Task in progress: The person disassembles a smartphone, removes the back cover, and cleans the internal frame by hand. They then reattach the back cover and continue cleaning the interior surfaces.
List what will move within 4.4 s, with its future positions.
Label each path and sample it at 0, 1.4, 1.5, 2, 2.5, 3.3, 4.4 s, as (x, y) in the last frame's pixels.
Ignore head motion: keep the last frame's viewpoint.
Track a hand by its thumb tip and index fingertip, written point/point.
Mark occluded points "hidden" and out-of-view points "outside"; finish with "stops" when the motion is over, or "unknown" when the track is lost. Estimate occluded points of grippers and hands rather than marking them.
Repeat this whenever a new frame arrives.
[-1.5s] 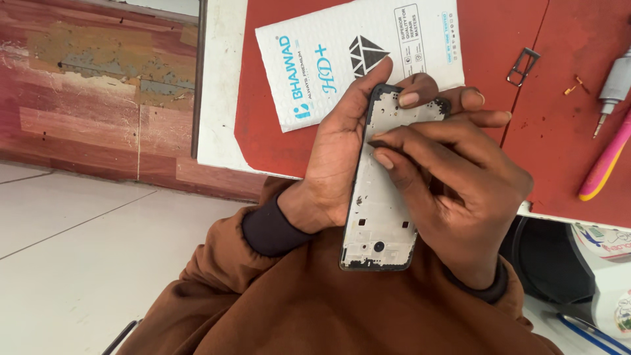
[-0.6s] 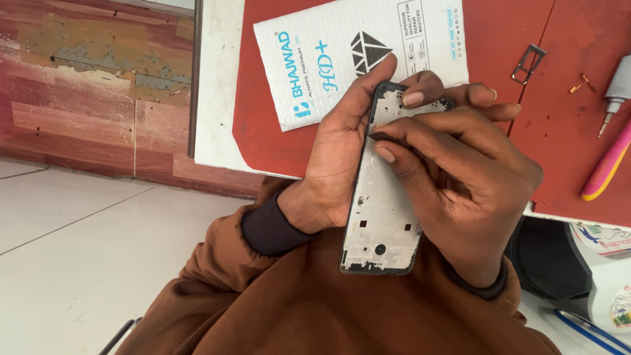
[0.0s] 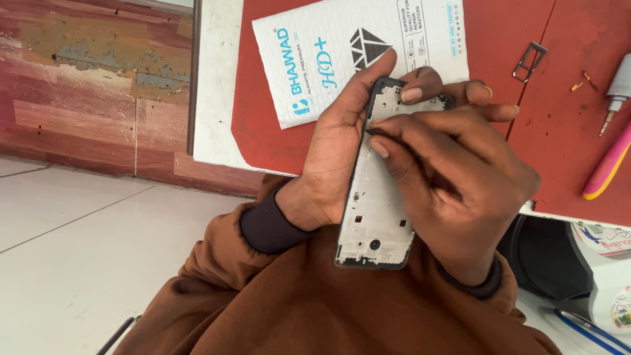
silver and black smartphone frame: (392, 176) (392, 179) (394, 179) (392, 178) (390, 177) (399, 175) (410, 124)
small dark scraper blade: (374, 132) (358, 202) (368, 188) (372, 159) (365, 170) hidden (391, 94)
left hand: (376, 67)/(406, 108) (390, 66)/(393, 126) (390, 66)/(394, 125) (382, 67)/(397, 125) (384, 71)/(389, 129) (383, 55)/(386, 122) (373, 64)/(429, 23)
right hand: (374, 141)/(393, 121) (365, 203)/(373, 188) (370, 193)/(379, 177) (373, 167)/(392, 149) (363, 177)/(380, 160) (411, 230)/(432, 214) (402, 105)/(418, 83)

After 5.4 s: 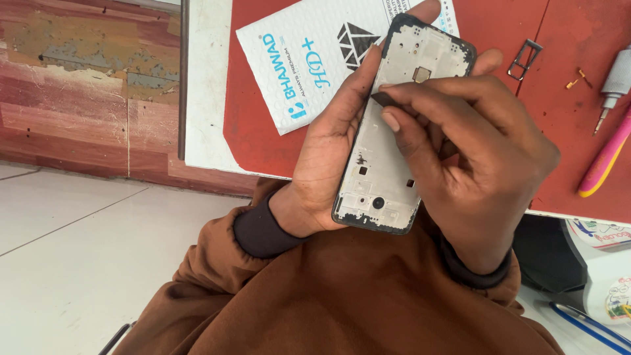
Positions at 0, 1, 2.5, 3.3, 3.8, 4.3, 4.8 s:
silver and black smartphone frame: (403, 125) (406, 131) stops
small dark scraper blade: (382, 99) (387, 106) (389, 117) (395, 108) (392, 107) (370, 158) (383, 141)
left hand: (370, 55)/(431, 15) (375, 60)/(432, 36) (379, 58)/(438, 35) (370, 73)/(412, 54) (370, 70)/(412, 52) (391, 61)/(443, 29) (379, 54)/(446, 20)
right hand: (389, 109)/(404, 90) (387, 114)/(400, 95) (391, 125)/(403, 107) (396, 115)/(412, 95) (396, 118)/(412, 97) (370, 164)/(380, 143) (389, 147)/(400, 130)

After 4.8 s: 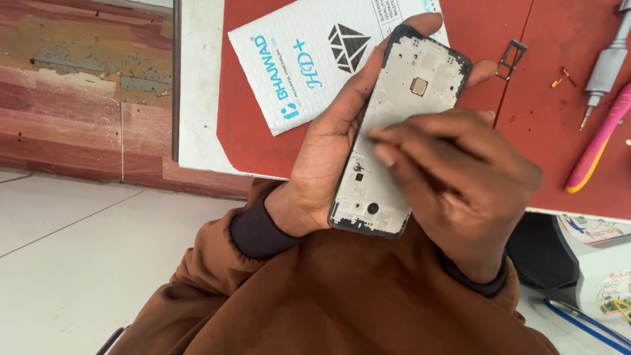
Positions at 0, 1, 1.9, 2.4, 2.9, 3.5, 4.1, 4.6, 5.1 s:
silver and black smartphone frame: (398, 133) (403, 125) (398, 130) (396, 130) (400, 123) stops
small dark scraper blade: (375, 140) (367, 147) hidden hidden (363, 157) (368, 145) (367, 134) (369, 123) (374, 109)
left hand: (369, 54)/(435, 20) (366, 53)/(431, 15) (363, 45)/(431, 7) (360, 47)/(428, 10) (356, 46)/(428, 5) (358, 43)/(432, 6) (358, 42)/(430, 9) stops
right hand: (381, 146)/(391, 128) (376, 151)/(384, 131) (367, 175)/(366, 163) (354, 204)/(355, 184) (369, 166)/(382, 145) (374, 155)/(388, 137) (371, 140)/(388, 121) (375, 129)/(389, 111) (377, 115)/(393, 101)

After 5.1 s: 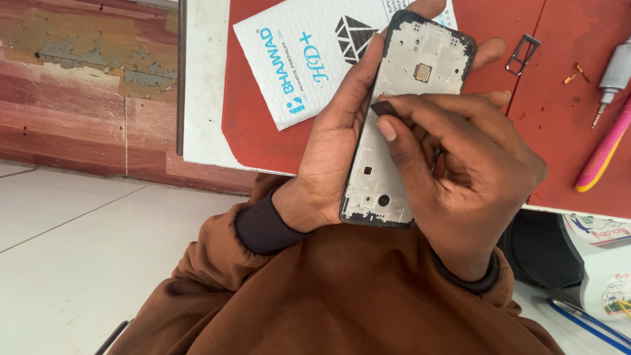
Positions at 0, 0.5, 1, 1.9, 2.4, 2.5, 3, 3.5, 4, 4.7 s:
small dark scraper blade: (382, 107) (370, 121) (362, 161) (359, 167) (347, 183) (359, 170) (360, 167) (354, 192) stops
left hand: (368, 42)/(439, 5) (359, 45)/(427, 22) (367, 54)/(416, 40) (362, 44)/(432, 22) (357, 40)/(424, 13) (357, 43)/(424, 9) (359, 40)/(433, 4) (356, 40)/(427, 27) (356, 40)/(425, 29) (350, 36)/(417, 32)
right hand: (385, 114)/(402, 100) (366, 132)/(383, 110) (369, 167)/(379, 146) (363, 171)/(374, 154) (359, 185)/(362, 168) (361, 181)/(370, 161) (364, 176)/(374, 156) (353, 197)/(366, 177) (359, 211)/(362, 195) (360, 192)/(367, 174)

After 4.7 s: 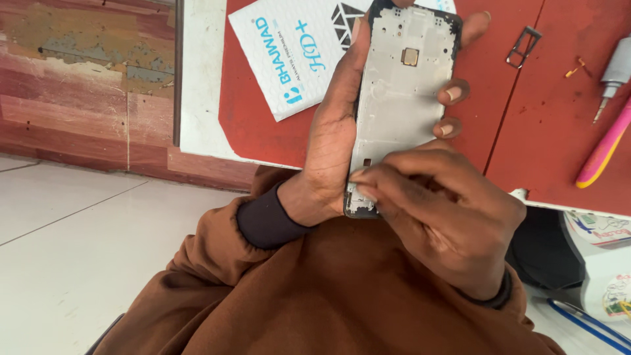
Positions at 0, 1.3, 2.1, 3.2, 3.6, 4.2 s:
silver and black smartphone frame: (399, 108) (404, 121) (410, 134) stops
small dark scraper blade: (356, 184) hidden hidden (382, 125) (384, 124) (393, 115)
left hand: (352, 29)/(420, 24) (365, 40)/(431, 15) (381, 47)/(444, 34) (377, 44)/(457, 16) (382, 42)/(460, 20) (370, 73)/(409, 48)
right hand: (361, 188)/(368, 170) (372, 199)/(366, 189) (419, 120)/(421, 106) (385, 133)/(403, 108) (380, 147)/(380, 129) (400, 128)/(416, 105)

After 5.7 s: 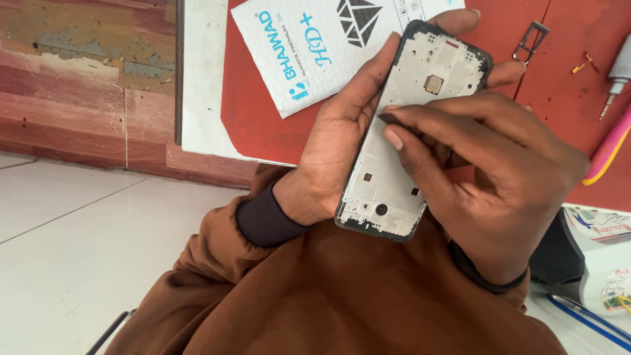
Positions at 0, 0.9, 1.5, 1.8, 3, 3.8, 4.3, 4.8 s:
silver and black smartphone frame: (412, 131) (407, 135) (406, 133) (407, 130) (404, 128) stops
small dark scraper blade: (388, 118) (374, 137) (360, 162) hidden hidden (351, 205) hidden hidden
left hand: (383, 50)/(445, 48) (378, 50)/(446, 44) (373, 40)/(453, 23) (372, 38)/(437, 43) (373, 38)/(429, 42) (371, 31)/(440, 30) (372, 35)/(434, 40) (372, 35)/(434, 51)
right hand: (391, 126)/(408, 110) (379, 145)/(394, 123) (363, 166)/(371, 150) (351, 186)/(358, 174) (346, 226)/(350, 205) (354, 215)/(364, 195) (347, 228)/(345, 210) (362, 225)/(364, 207)

